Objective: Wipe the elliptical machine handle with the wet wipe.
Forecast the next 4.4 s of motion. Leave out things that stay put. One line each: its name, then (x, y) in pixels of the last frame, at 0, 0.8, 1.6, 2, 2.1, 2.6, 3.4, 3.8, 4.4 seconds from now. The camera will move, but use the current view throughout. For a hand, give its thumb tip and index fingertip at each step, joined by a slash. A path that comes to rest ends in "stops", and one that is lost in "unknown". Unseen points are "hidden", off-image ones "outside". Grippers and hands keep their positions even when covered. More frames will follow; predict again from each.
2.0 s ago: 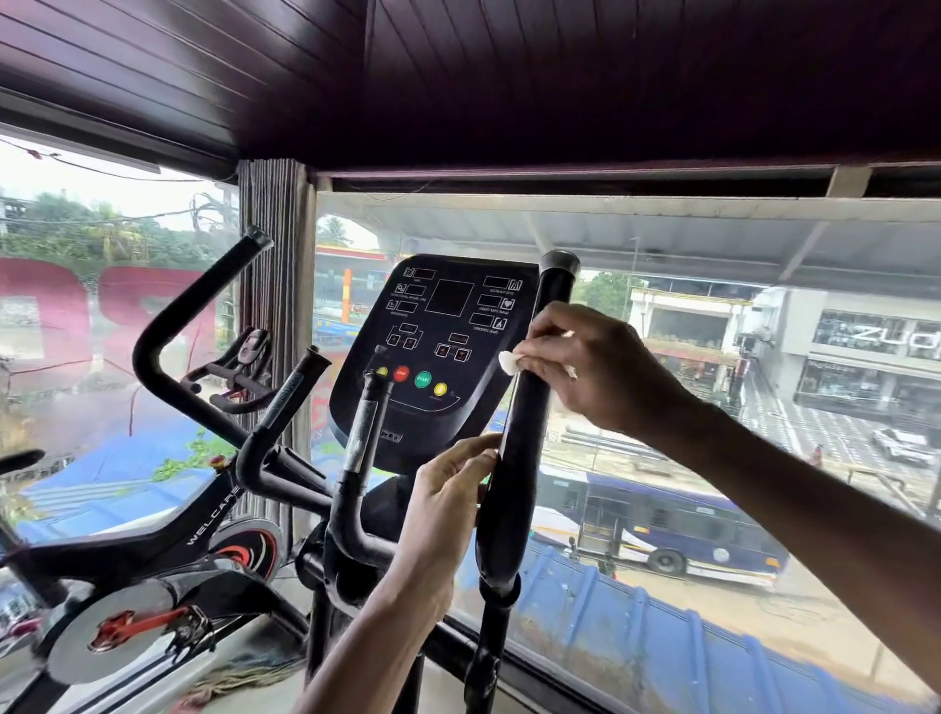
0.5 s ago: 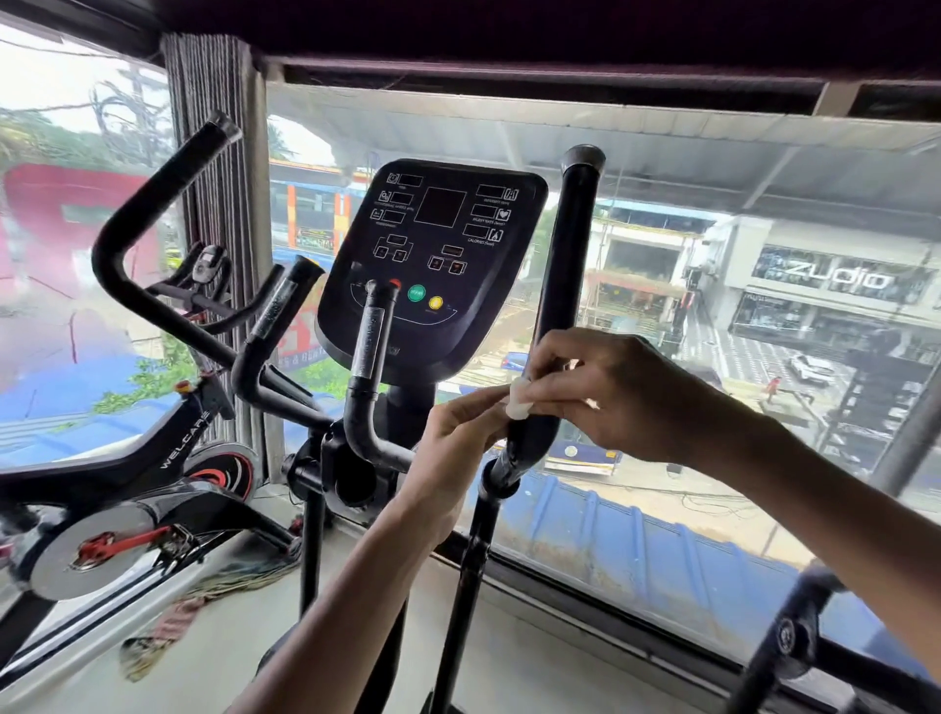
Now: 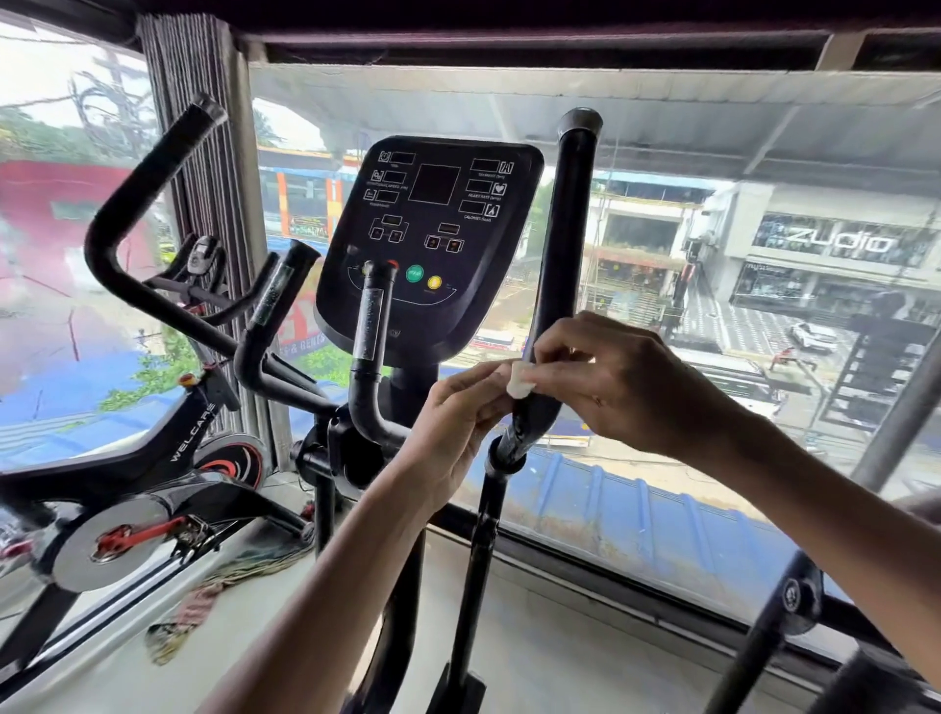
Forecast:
white wet wipe: (519, 380) (527, 420) (519, 429) (515, 437) (520, 447) (519, 450) stops
left hand: (513, 376)/(536, 370) (498, 355)/(530, 374) (499, 348)/(534, 376) (515, 348)/(546, 375) (515, 351)/(543, 375) (520, 361)/(540, 381) (517, 391)/(529, 381) (518, 403)/(534, 404) (519, 404)/(536, 404)
right hand: (544, 355)/(534, 351) (559, 418)/(544, 400) (549, 440)/(534, 426) (540, 451)/(529, 431) (539, 464)/(529, 443) (525, 458)/(528, 456) (520, 456)/(519, 458) (511, 462)/(509, 460) (507, 463)/(509, 462)

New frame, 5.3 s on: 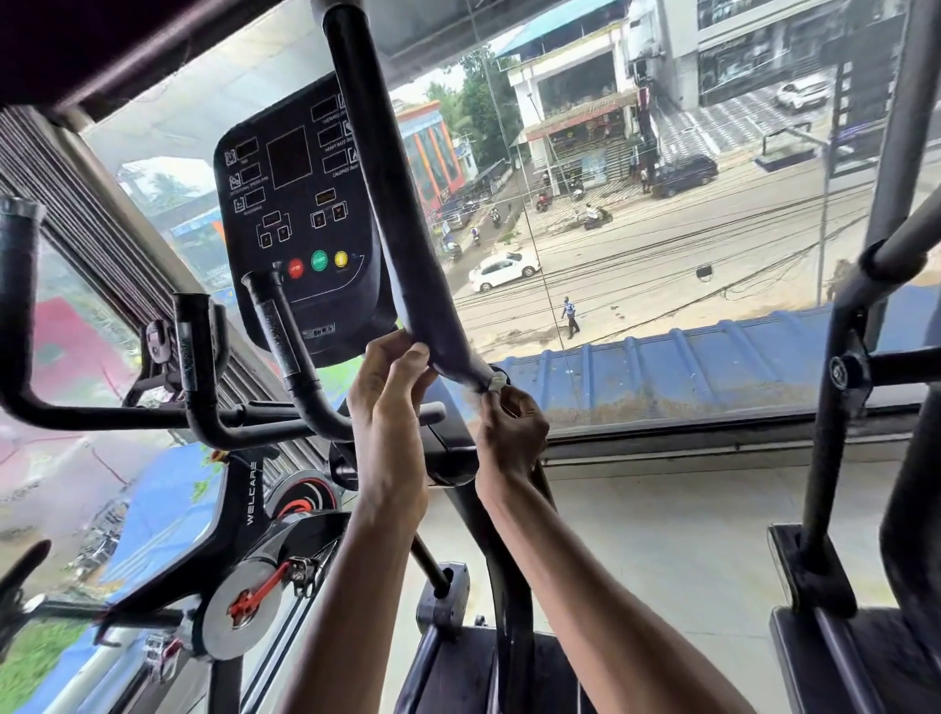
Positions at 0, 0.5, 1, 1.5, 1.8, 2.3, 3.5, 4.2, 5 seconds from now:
white wet wipe: (496, 383) (493, 371) (478, 361) (479, 354) (486, 362) (498, 376) (465, 337) (476, 347) (456, 354)
left hand: (421, 354)/(433, 344) (464, 349)/(432, 347) (463, 347)/(430, 345) (452, 358)/(426, 349) (458, 351)/(433, 343) (462, 344)/(443, 337) (464, 330)/(422, 337) (455, 336)/(428, 330) (447, 343)/(433, 335)
right hand: (491, 387)/(490, 390) (494, 378)/(496, 369) (500, 377)/(487, 355) (497, 382)/(486, 353) (497, 394)/(493, 356) (510, 388)/(494, 365) (482, 359)/(468, 337) (492, 360)/(479, 348) (474, 348)/(455, 356)

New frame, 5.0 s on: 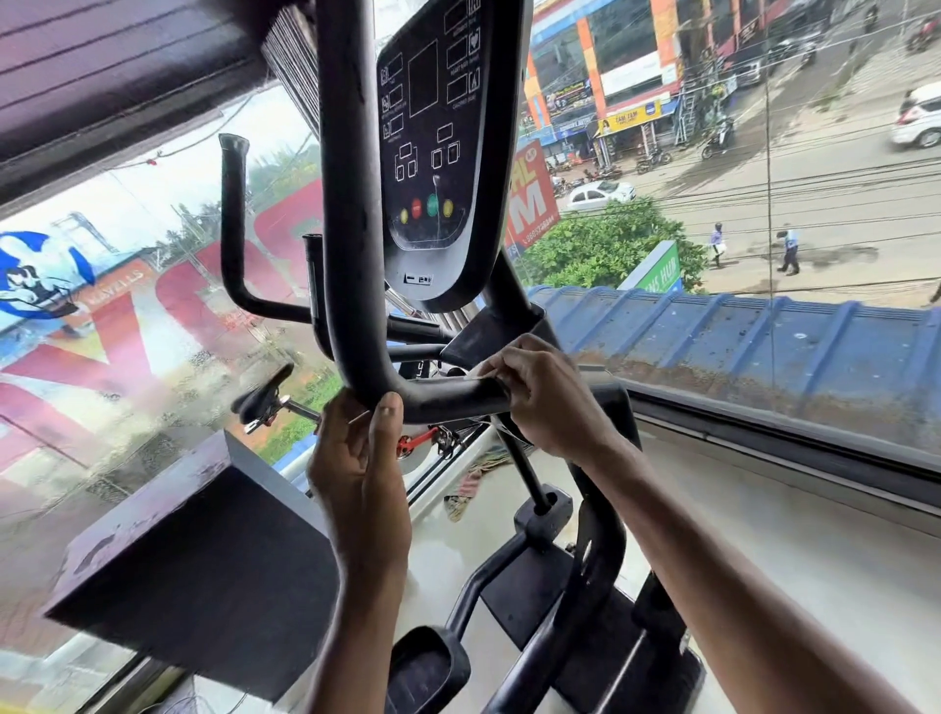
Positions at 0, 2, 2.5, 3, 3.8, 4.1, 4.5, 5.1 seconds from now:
white wet wipe: (481, 369) hidden hidden (364, 221) (354, 172) (368, 171) (373, 148) (366, 53)

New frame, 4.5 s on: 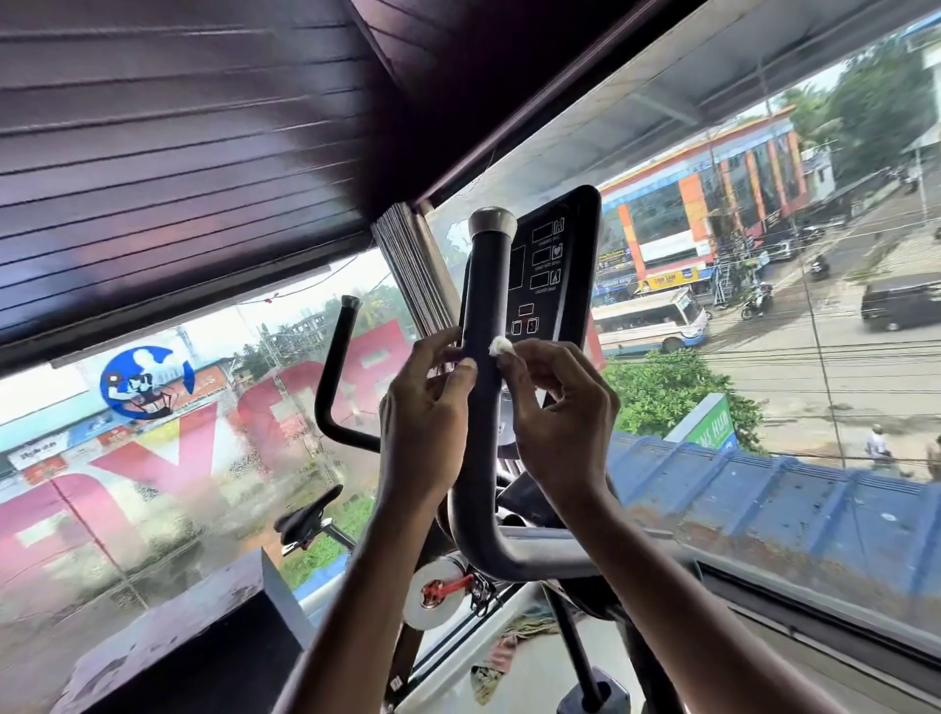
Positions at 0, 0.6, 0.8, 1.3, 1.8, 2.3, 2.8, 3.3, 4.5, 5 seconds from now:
white wet wipe: (500, 346) (502, 285) (509, 222) (505, 224) (492, 220) (500, 331) (492, 507) (535, 580) (628, 562) (621, 545)
left hand: (468, 357)/(476, 330) (467, 356)/(474, 326) (468, 360)/(471, 324) (469, 353)/(469, 314) (475, 361)/(470, 319) (462, 409)/(470, 375) (473, 520)/(485, 476) (469, 545)/(466, 486) (551, 574)/(483, 530) (537, 579)/(484, 540)
right hand: (509, 344)/(509, 344) (510, 280)/(512, 280) (517, 234)/(518, 233) (519, 231)/(516, 230) (510, 222)/(511, 212) (509, 341)/(509, 327) (514, 524)/(503, 509) (560, 589)/(543, 574) (637, 576)/(630, 559) (634, 556)/(618, 534)

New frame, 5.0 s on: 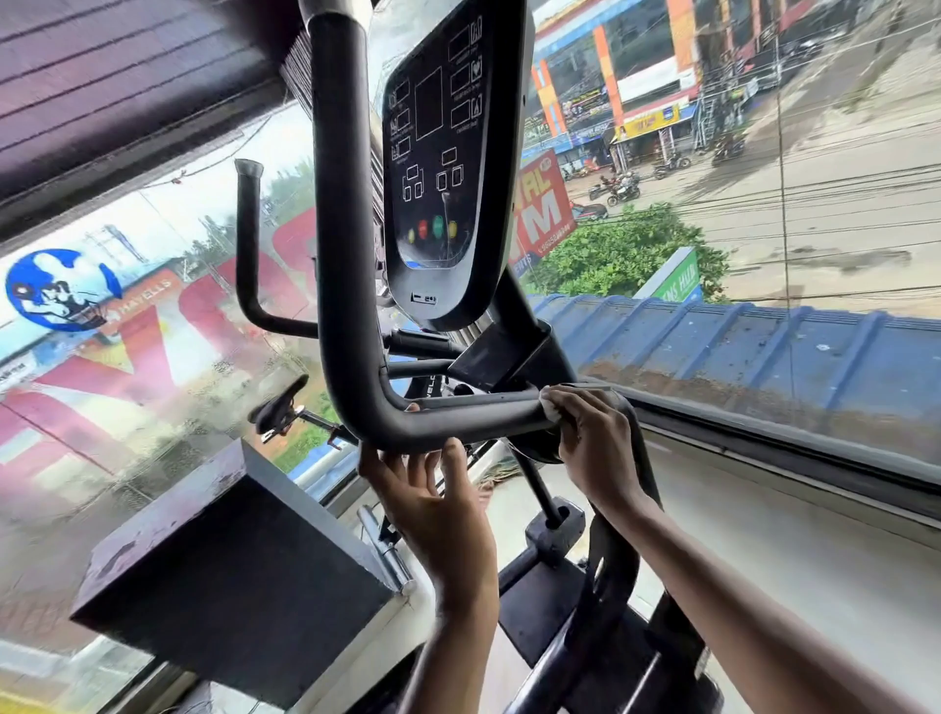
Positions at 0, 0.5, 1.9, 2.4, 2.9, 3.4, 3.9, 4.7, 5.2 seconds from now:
white wet wipe: (548, 403) (540, 409) (404, 430) (404, 437) (458, 446) (454, 494) (415, 534) (439, 499) (449, 471)
left hand: (446, 447)/(385, 417) (430, 461)/(389, 420) (375, 463)/(397, 434) (349, 462)/(385, 432) (372, 468)/(372, 435) (444, 498)/(451, 491) (407, 525)/(404, 529) (433, 495)/(430, 481) (450, 464)/(449, 459)
right hand: (561, 412)/(545, 393) (551, 416)/(541, 397) (423, 443)/(414, 423) (441, 456)/(426, 437) (464, 472)/(452, 459) (461, 507)/(453, 494) (434, 525)/(423, 523) (448, 495)/(443, 491) (448, 470)/(448, 464)

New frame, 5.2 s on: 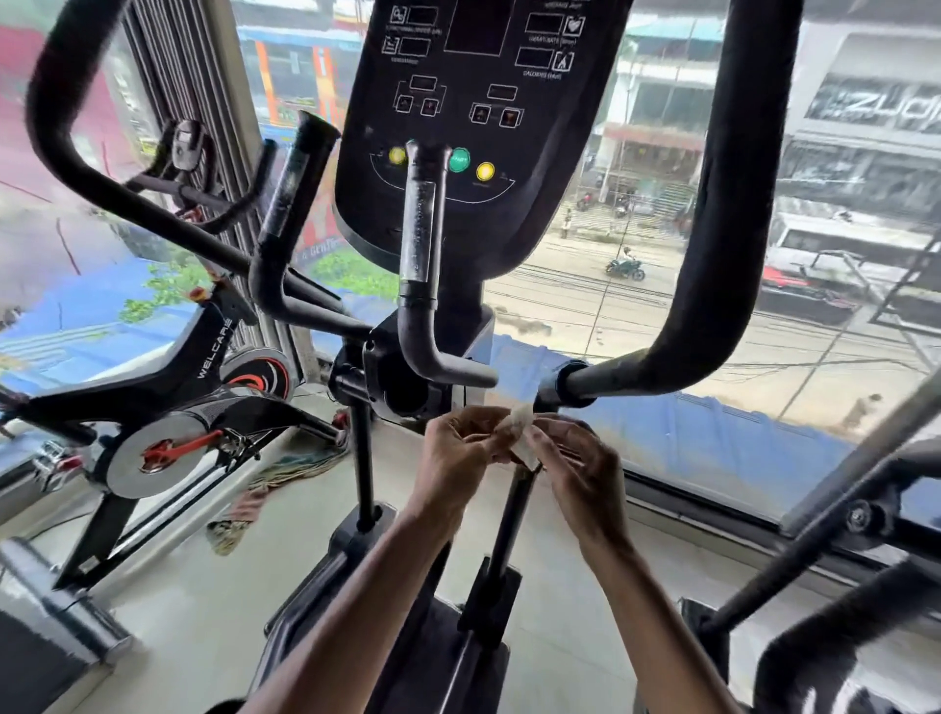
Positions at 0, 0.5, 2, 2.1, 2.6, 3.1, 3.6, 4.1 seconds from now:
white wet wipe: (522, 436) (528, 444) (545, 438) (545, 431) (540, 429) (532, 428) (534, 438) (519, 404)
left hand: (521, 428)/(519, 422) (512, 427)/(516, 428) (539, 431)/(536, 409) (541, 427)/(534, 402) (533, 417)/(525, 428) (532, 426)/(524, 433) (532, 427)/(528, 420) (514, 391)/(506, 392)
right hand: (522, 434)/(525, 427) (558, 435)/(548, 433) (553, 422)/(555, 427) (552, 413)/(556, 418) (544, 412)/(553, 413) (525, 427)/(539, 440) (550, 437)/(557, 441) (600, 419)/(629, 396)

